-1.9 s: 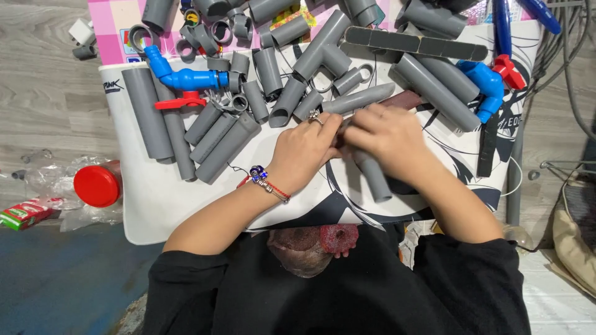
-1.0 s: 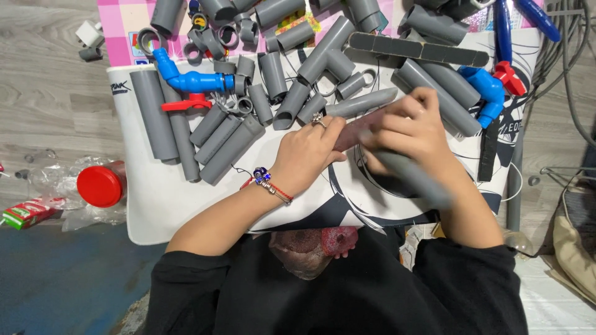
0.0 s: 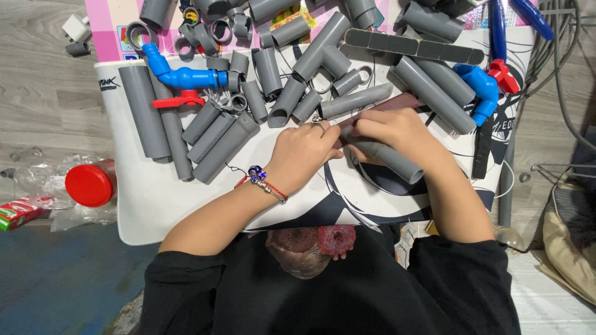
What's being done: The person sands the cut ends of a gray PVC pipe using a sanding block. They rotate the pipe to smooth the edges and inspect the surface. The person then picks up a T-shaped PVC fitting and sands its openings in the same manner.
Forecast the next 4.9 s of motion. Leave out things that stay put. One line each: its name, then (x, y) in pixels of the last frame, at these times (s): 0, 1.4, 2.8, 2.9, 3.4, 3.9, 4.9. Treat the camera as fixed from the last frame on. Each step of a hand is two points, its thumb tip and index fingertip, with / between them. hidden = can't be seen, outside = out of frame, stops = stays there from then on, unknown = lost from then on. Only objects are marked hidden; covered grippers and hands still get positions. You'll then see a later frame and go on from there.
gray PVC pipe with angled cut end: (383, 154) (383, 154) (450, 128) (430, 136) (362, 176) (355, 179) (357, 156)
left hand: (340, 153)/(333, 134) (337, 154)/(332, 127) (333, 160)/(317, 150) (331, 162)/(319, 152) (338, 189)/(331, 153) (342, 180)/(350, 130) (346, 146)/(341, 102)
right hand: (350, 144)/(358, 137) (352, 138)/(365, 137) (413, 137)/(406, 108) (398, 143)/(397, 110) (349, 183)/(339, 188) (344, 179)/(337, 187) (350, 165)/(336, 159)

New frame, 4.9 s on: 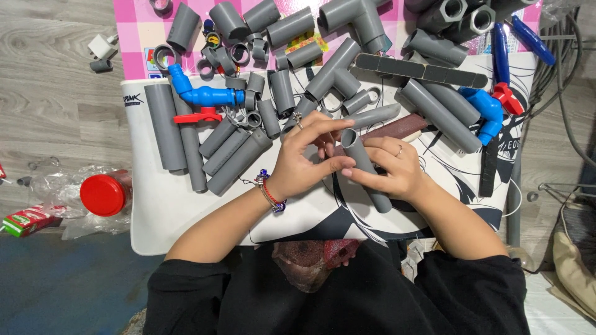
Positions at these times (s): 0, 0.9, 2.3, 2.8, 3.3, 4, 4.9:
gray PVC pipe with angled cut end: (365, 170) (364, 167) (374, 100) (341, 99) (346, 106) (347, 110) (352, 114)
black sanding file: (421, 71) (421, 71) (421, 71) (416, 72) (410, 137) (401, 228) (413, 225)
left hand: (354, 160)/(350, 119) (355, 155)/(344, 117) (350, 153)/(352, 103) (356, 164)/(364, 123) (362, 168)/(369, 141) (366, 171)/(373, 145) (362, 167)/(376, 148)
right hand: (358, 178)/(344, 173) (354, 177)/(344, 167) (443, 74)/(448, 55) (455, 77)/(459, 82) (440, 126)/(443, 116) (416, 183)/(428, 194) (399, 180)/(393, 174)

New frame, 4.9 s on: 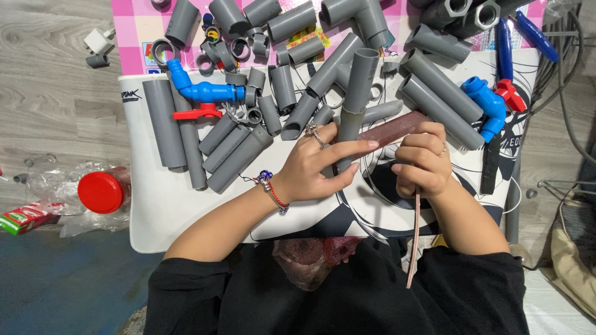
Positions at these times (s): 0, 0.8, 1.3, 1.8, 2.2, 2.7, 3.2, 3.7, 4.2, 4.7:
gray PVC pipe with angled cut end: (353, 111) (360, 111) (363, 111) (352, 119) (349, 115) (348, 120) (344, 129) (345, 123) (299, 98) (311, 103)
black sanding file: (414, 223) (409, 225) (376, 209) (370, 207) (373, 202) (372, 203) (364, 200) (385, 192) (366, 120) (375, 114)
left hand: (363, 165)/(378, 146) (364, 178)/(366, 150) (345, 164)/(373, 138) (360, 167)/(372, 153) (356, 161)/(368, 147) (360, 164)/(332, 96) (353, 155)/(341, 115) (347, 147)/(345, 109) (315, 123)/(306, 92) (325, 128)/(308, 86)
right hand: (401, 178)/(394, 172) (392, 158)/(379, 161) (357, 178)/(371, 159) (363, 174)/(374, 162) (366, 163)/(376, 153) (365, 172)/(375, 158) (357, 166)/(369, 155) (377, 139)/(377, 137) (406, 103)/(408, 85) (428, 105)/(459, 87)

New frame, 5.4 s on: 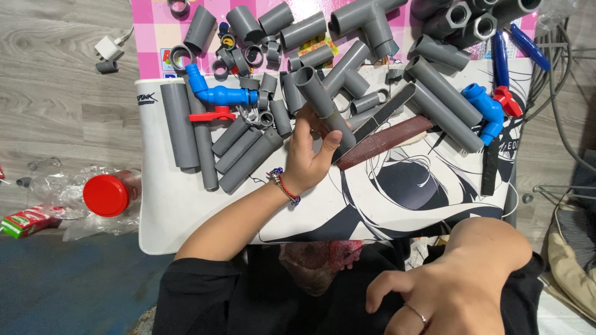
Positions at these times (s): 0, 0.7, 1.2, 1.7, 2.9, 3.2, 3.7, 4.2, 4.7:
right hand: outside outside/(454, 332) outside outside/(449, 329) outside/(438, 333) outside (505, 332)/(498, 320) outside/(515, 318) (400, 156)/(401, 136)

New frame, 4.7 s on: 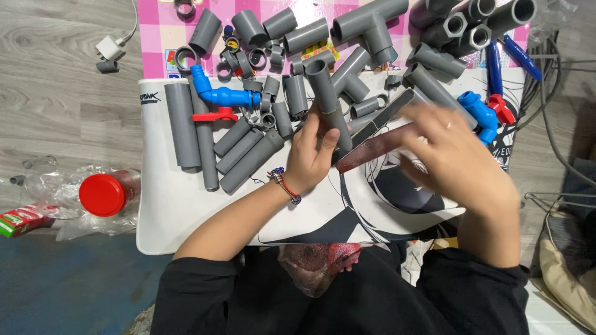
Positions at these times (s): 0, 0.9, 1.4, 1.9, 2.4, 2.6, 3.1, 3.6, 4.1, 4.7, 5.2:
gray PVC pipe with angled cut end: (330, 109) (352, 108) (361, 109) (376, 116) (348, 105) (341, 106) (339, 108) (352, 88) (370, 107) (344, 100) (325, 82)
black sanding file: (375, 123) (378, 158) (372, 160) (417, 106) (353, 177) (370, 149) (345, 162) (387, 158) (374, 154) (359, 156) (483, 83)
left hand: (335, 132)/(332, 101) (350, 137)/(365, 106) (354, 145)/(368, 109) (364, 155)/(377, 119) (358, 136)/(365, 95) (353, 135)/(359, 108) (351, 139)/(359, 109) (344, 121)/(354, 93) (357, 140)/(370, 109) (353, 130)/(362, 89) (338, 115)/(340, 74)
right hand: (398, 159)/(399, 139) (400, 150)/(405, 143) (410, 131)/(412, 139) (419, 145)/(441, 134) (376, 171)/(383, 154) (409, 149)/(422, 128) (387, 162)/(401, 145) (417, 155)/(420, 132) (410, 145)/(413, 132) (400, 143)/(402, 132) (451, 130)/(452, 144)

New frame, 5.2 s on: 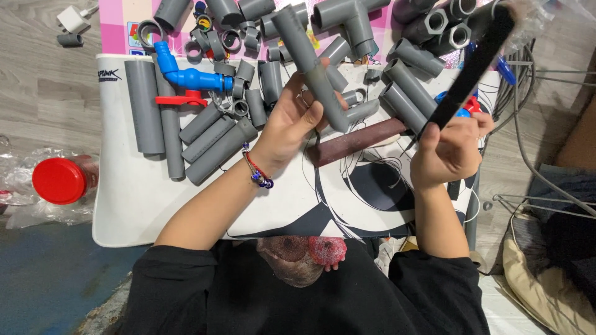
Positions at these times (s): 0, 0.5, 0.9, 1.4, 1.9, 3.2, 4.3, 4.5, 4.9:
gray PVC pipe with angled cut end: (311, 70) (314, 79) (312, 76) (307, 74) (332, 97) (361, 108) (324, 90) (317, 87) (315, 83)
black sanding file: (466, 82) (342, 135) (397, 117) (399, 102) (319, 161) (342, 172) (341, 150) (357, 140) (344, 139)
left hand: (322, 105)/(327, 64) (327, 111)/(333, 73) (327, 105)/(327, 66) (321, 102)/(321, 62) (346, 127)/(349, 85) (352, 142)/(352, 107) (344, 124)/(344, 82) (339, 123)/(339, 78) (336, 118)/(333, 74)
right hand: (433, 127)/(433, 141) (374, 139)/(382, 144) (391, 145)/(392, 150) (388, 144)/(390, 142) (353, 153)/(361, 146) (378, 138)/(375, 139) (375, 123)/(368, 129) (392, 113)/(384, 120) (375, 128)/(372, 129)

